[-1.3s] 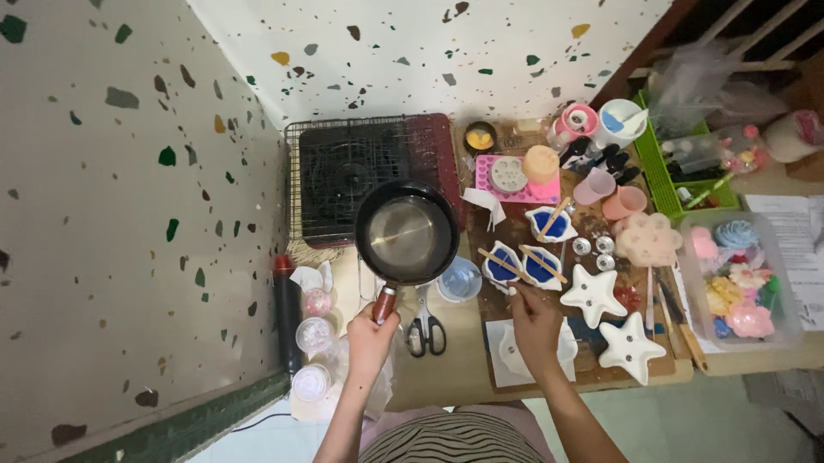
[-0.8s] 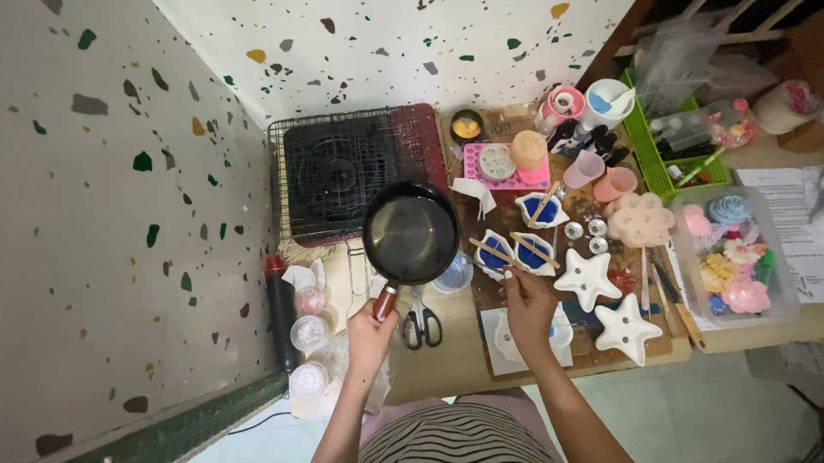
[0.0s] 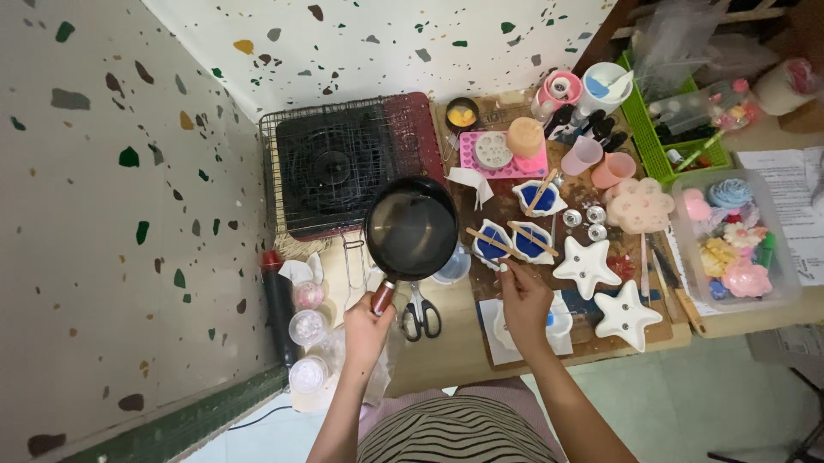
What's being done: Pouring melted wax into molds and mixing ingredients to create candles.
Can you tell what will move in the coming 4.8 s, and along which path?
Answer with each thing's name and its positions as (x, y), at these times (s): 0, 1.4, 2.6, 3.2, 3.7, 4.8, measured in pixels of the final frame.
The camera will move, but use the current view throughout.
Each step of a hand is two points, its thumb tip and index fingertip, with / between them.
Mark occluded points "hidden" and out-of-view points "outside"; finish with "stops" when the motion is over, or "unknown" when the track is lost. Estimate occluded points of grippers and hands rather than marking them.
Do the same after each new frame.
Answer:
black saucepan with wooden handle: (411, 229) (413, 228) (335, 155) stops
thin metal stirring spoon: (480, 262) (476, 260) (452, 260) (449, 264) stops
left hand: (391, 305)/(383, 302) (389, 302)/(384, 302) (345, 220)/(344, 228) (348, 220)/(344, 223) (330, 227)/(338, 230) (346, 226)/(342, 230)
right hand: (504, 268)/(500, 261) (496, 266)/(492, 257) (462, 262)/(463, 259) (455, 266)/(454, 261) stops

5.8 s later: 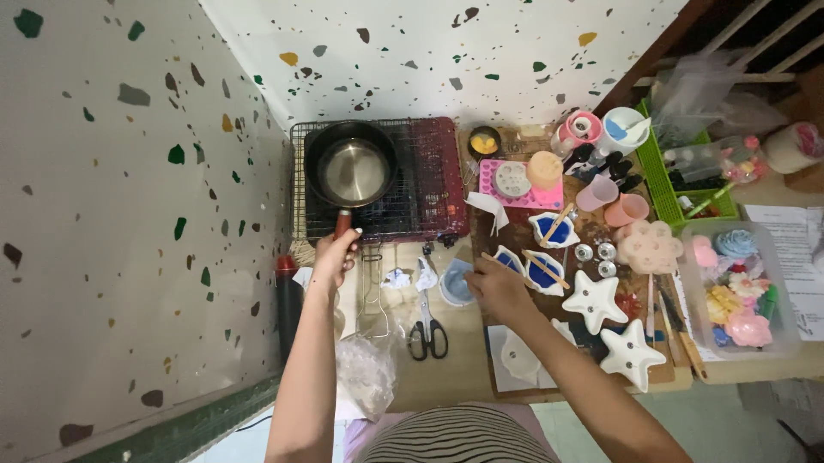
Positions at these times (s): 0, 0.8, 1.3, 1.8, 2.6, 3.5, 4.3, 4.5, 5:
black saucepan with wooden handle: (350, 166) (353, 165) (352, 164) (352, 166) (351, 169) (403, 202) (434, 232) (436, 235) (441, 239)
thin metal stirring spoon: (462, 277) (460, 278) (475, 269) (465, 273) (466, 276) (495, 282) stops
left hand: (358, 233)/(352, 238) (356, 236)/(357, 236) (355, 236)/(354, 234) (355, 235)/(355, 235) (356, 234)/(350, 237) (385, 280)/(377, 280) (402, 302)/(397, 296) stops
right hand: (468, 288)/(466, 282) (468, 289)/(467, 284) (502, 267)/(503, 261) (469, 286)/(471, 282) (476, 283)/(474, 276) (517, 296)/(517, 287) stops

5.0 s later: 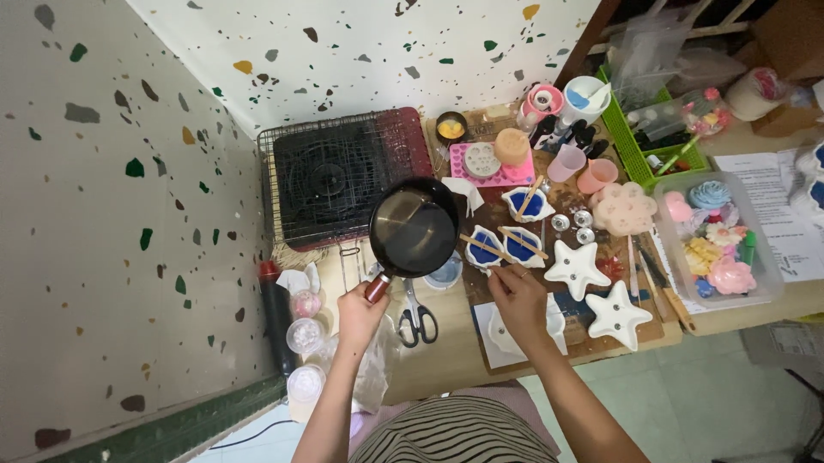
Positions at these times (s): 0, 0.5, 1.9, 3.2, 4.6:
black saucepan with wooden handle: (416, 228) (414, 229) (411, 228) (315, 166) (314, 167)
thin metal stirring spoon: (474, 264) (471, 264) (460, 277) (447, 266) (444, 267)
left hand: (386, 295)/(379, 293) (387, 297)/(380, 294) (386, 296)/(380, 291) (337, 231)/(334, 238) (329, 243)/(334, 251)
right hand: (492, 274)/(492, 267) (491, 273)/(492, 265) (476, 281)/(476, 272) (455, 272)/(455, 267) (450, 268)/(450, 266)

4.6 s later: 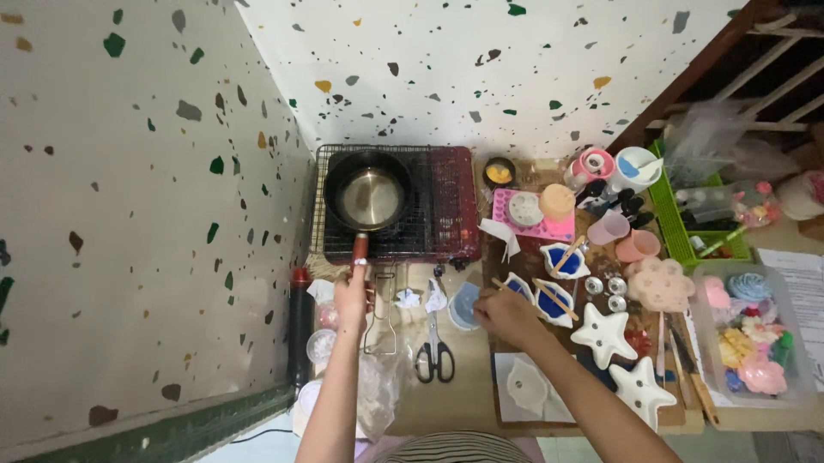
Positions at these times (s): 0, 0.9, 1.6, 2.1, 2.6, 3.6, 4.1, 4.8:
thin metal stirring spoon: (471, 309) (464, 310) (462, 299) (471, 298) (490, 293) (465, 298) (477, 302) (479, 299)
left hand: (362, 263)/(364, 271) (465, 351)/(445, 312) (456, 353)/(431, 312) (456, 362)/(435, 320) (443, 371)/(423, 336) (416, 377)/(422, 372) (381, 391)/(388, 386) (435, 407)/(442, 406)
right hand: (477, 311)/(477, 308) (471, 314)/(472, 311) (467, 308)/(472, 307) (474, 304)/(477, 303) (519, 292)/(520, 290) (471, 304)/(473, 302) (486, 305)/(487, 301) (505, 314)/(503, 299)

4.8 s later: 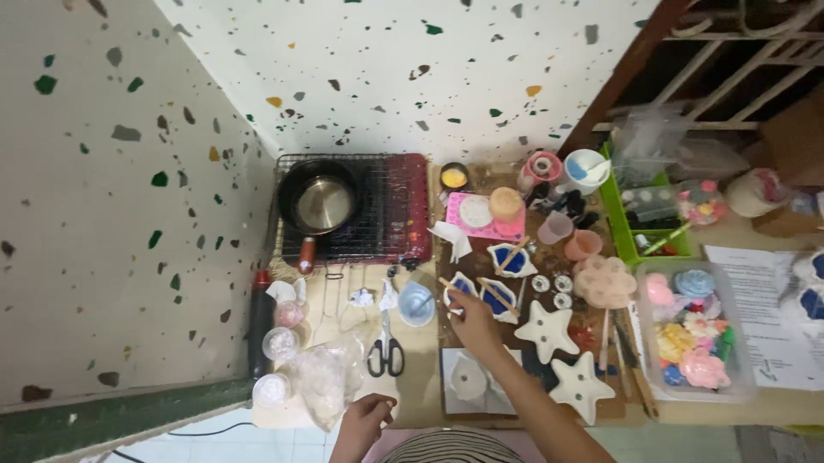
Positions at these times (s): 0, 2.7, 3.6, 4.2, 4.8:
dark bottle with white label: hidden (604, 214) (626, 403) (604, 422) (580, 407)
small black bottle cap: hidden (637, 195) (666, 394) (653, 417) (612, 358)
left hand: (385, 404)/(394, 404) (452, 384)/(451, 380) (640, 437)/(632, 402) (607, 444)/(606, 400) (586, 438)/(590, 398)
right hand: (453, 314)/(451, 299) (633, 201)/(628, 193) (678, 411)/(657, 383) (661, 445)/(646, 426) (643, 429)/(629, 396)

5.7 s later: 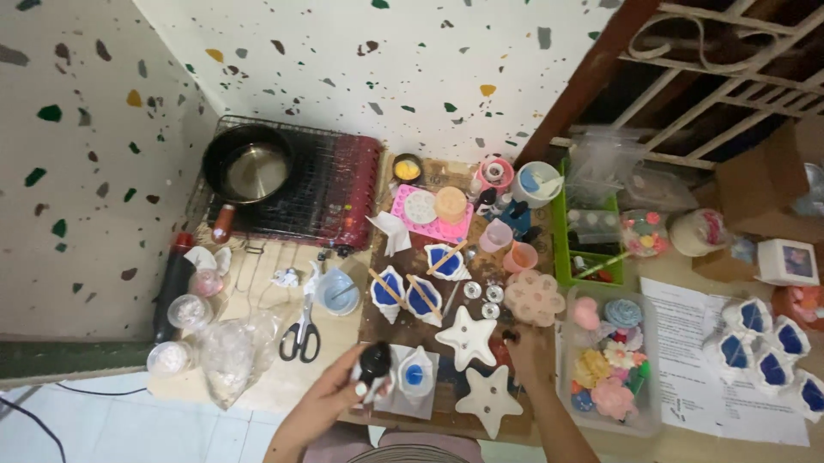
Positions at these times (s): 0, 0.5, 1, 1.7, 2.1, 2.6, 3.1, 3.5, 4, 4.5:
thin metal stirring spoon: (344, 291) (344, 291) (330, 298) (343, 308) (352, 302) stops
dark bottle with white label: (373, 369) (293, 326) (288, 314) (310, 306) (320, 303) stops
left hand: (364, 389)/(376, 351) (306, 343)/(294, 309) (301, 329)/(288, 301) (312, 324)/(307, 294) (314, 319)/(317, 293) (312, 316)/(319, 291) stops
right hand: (506, 340)/(511, 331) (401, 321)/(408, 300) (363, 298)/(362, 291) (401, 312)/(395, 307) (415, 297)/(408, 296) stops

